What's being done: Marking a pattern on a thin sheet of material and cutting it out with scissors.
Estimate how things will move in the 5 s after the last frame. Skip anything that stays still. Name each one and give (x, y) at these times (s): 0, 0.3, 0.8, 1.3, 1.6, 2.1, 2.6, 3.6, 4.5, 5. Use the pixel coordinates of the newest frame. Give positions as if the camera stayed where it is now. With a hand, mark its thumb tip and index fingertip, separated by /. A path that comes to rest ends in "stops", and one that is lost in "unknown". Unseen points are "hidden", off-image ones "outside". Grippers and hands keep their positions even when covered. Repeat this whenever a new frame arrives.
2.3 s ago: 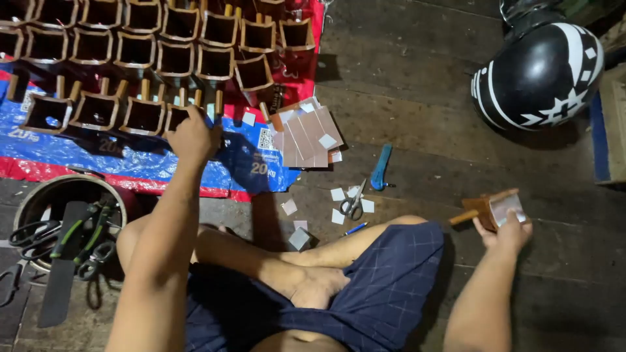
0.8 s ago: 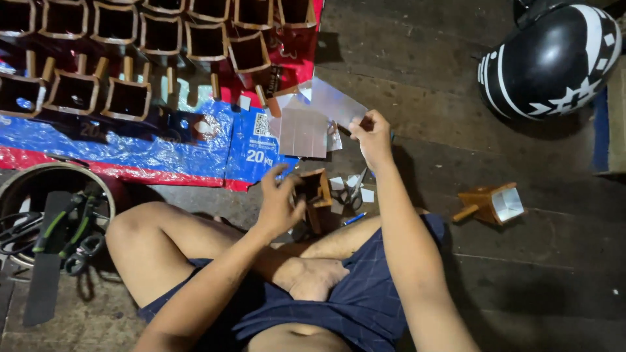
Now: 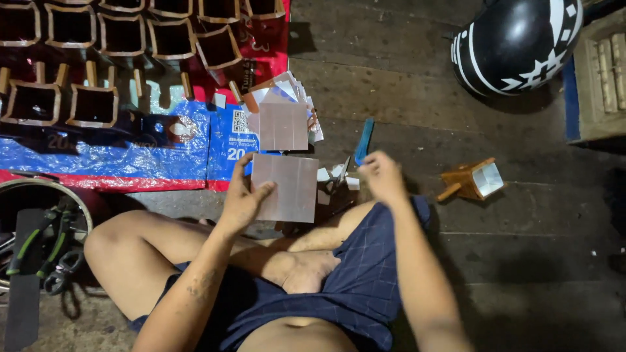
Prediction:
thin shiny metal sheet: (285, 188) (265, 180) (267, 183) (286, 199) (295, 203) (291, 210) (293, 211) stops
blue pen: hidden hidden (339, 211) (339, 176) (344, 192) (329, 186) (330, 186) (331, 188) stops
small black-handled scissors: (338, 184) (340, 182) (336, 145) stops
left hand: (273, 184)/(254, 152) (242, 173)/(229, 155) (245, 177)/(231, 157) (270, 186)/(264, 160) (278, 193)/(269, 172) (271, 190)/(266, 178) (271, 192)/(269, 179) (273, 192)/(271, 182) stops
right hand: (359, 170)/(364, 163) (340, 199)/(344, 186) (345, 208)/(341, 200) (339, 187)/(342, 163) (335, 194)/(333, 195) (306, 192)/(311, 184) (312, 189)/(313, 184) (309, 193)/(314, 186) (309, 192)/(314, 184) (337, 174)/(326, 176)

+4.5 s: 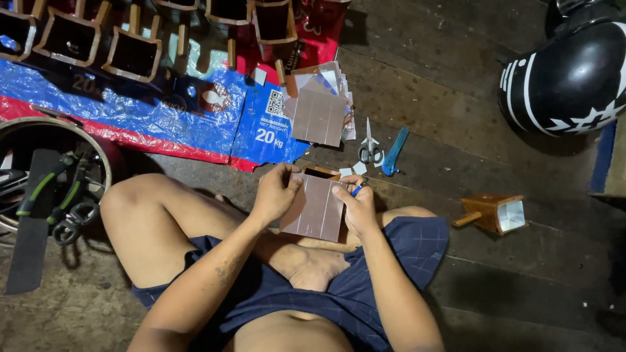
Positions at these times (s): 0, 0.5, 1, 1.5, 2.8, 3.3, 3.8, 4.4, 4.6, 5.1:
blue pen: (358, 189) (362, 192) (329, 183) (324, 181) (356, 190) (358, 190) (356, 188) (356, 190) (355, 190) (342, 187)
right hand: (334, 188)/(341, 181) (366, 176)/(354, 175) (314, 183)/(324, 182) (311, 179)/(317, 179) (341, 188)/(348, 189) (343, 186)/(349, 188) (342, 187)/(347, 187) (343, 188)/(348, 188) (341, 188)/(347, 188) (327, 185)/(332, 185)

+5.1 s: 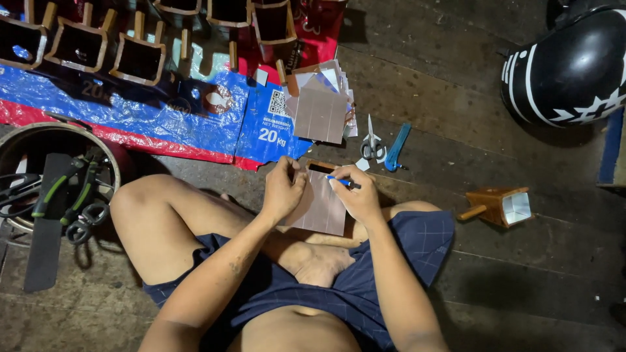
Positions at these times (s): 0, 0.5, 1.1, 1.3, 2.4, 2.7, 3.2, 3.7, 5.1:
thin shiny metal sheet: (319, 202) (318, 202) (323, 192) (327, 193) (333, 201) (322, 207) stops
blue pen: (344, 182) (344, 180) (390, 206) (373, 224) (376, 201) (363, 200) stops
left hand: (304, 178)/(297, 170) (305, 178)/(298, 170) (301, 170)/(296, 158) (305, 168)/(300, 162) (303, 191)/(297, 184) (300, 188)/(301, 169) (311, 201)/(304, 171) (305, 180)/(302, 167) (306, 182)/(305, 175)
right hand: (330, 181)/(335, 181) (332, 181)/(336, 180) (379, 195)/(373, 188) (361, 217)/(362, 196) (361, 189)/(363, 179) (342, 192)/(351, 182) (341, 189)/(348, 180) stops

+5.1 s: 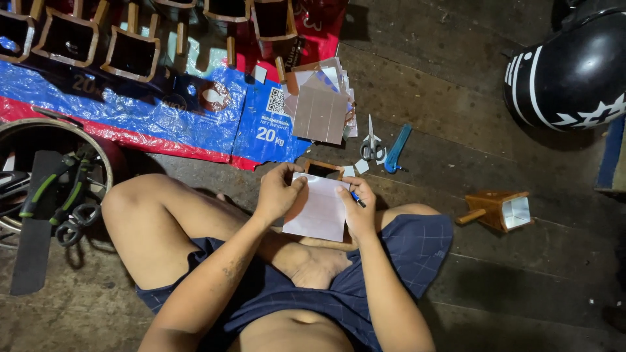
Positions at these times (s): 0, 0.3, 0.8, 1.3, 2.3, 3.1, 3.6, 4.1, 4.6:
blue pen: (356, 198) (365, 201) (329, 191) (329, 185) (328, 183) (360, 193) stops
right hand: (337, 188)/(341, 179) (358, 186)/(355, 176) (315, 186)/(321, 187) (315, 181)/(321, 182) (314, 181)/(320, 182) (344, 189)/(352, 190) stops

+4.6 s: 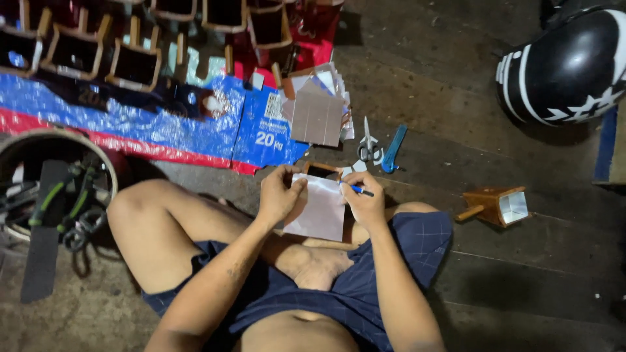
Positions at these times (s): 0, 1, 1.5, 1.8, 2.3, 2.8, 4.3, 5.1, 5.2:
unlined wooden holder: (321, 171) (307, 183) (305, 183) (308, 183) (328, 181) stops
thin shiny metal sheet: (315, 207) (342, 193) (335, 201) (335, 202) (321, 215) (323, 214) stops
blue pen: (358, 189) (387, 219) (381, 215) (381, 214) (369, 214) (374, 205) stops
left hand: (303, 182)/(299, 173) (305, 179)/(305, 173) (308, 186)/(301, 178) (305, 193)/(302, 182) (309, 196)/(306, 173) (312, 196)/(308, 181) stops
right hand: (344, 185)/(349, 185) (372, 199)/(377, 204) (365, 197)/(367, 203) (366, 199)/(368, 201) (346, 210)/(356, 188) (349, 196)/(349, 190) stops

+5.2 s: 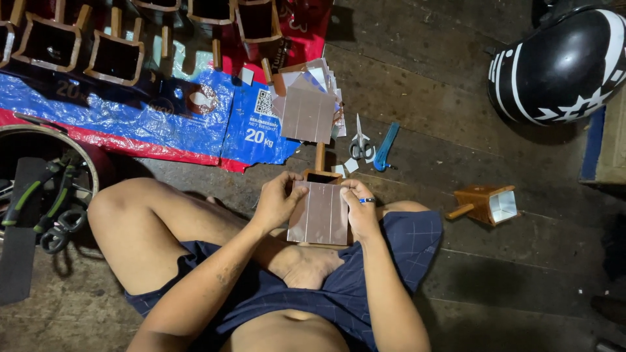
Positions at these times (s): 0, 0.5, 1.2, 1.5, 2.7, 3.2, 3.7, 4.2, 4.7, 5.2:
blue pen: (365, 200) (365, 200) (377, 203) (333, 198) (324, 188) (325, 188) (327, 186) (355, 198) stops
right hand: (343, 190)/(341, 185) (343, 190)/(341, 185) (362, 183)/(363, 182) (315, 193)/(322, 190) (310, 186)/(317, 186) (310, 188)/(317, 188) (312, 185)/(317, 184) (340, 194)/(349, 195) stops

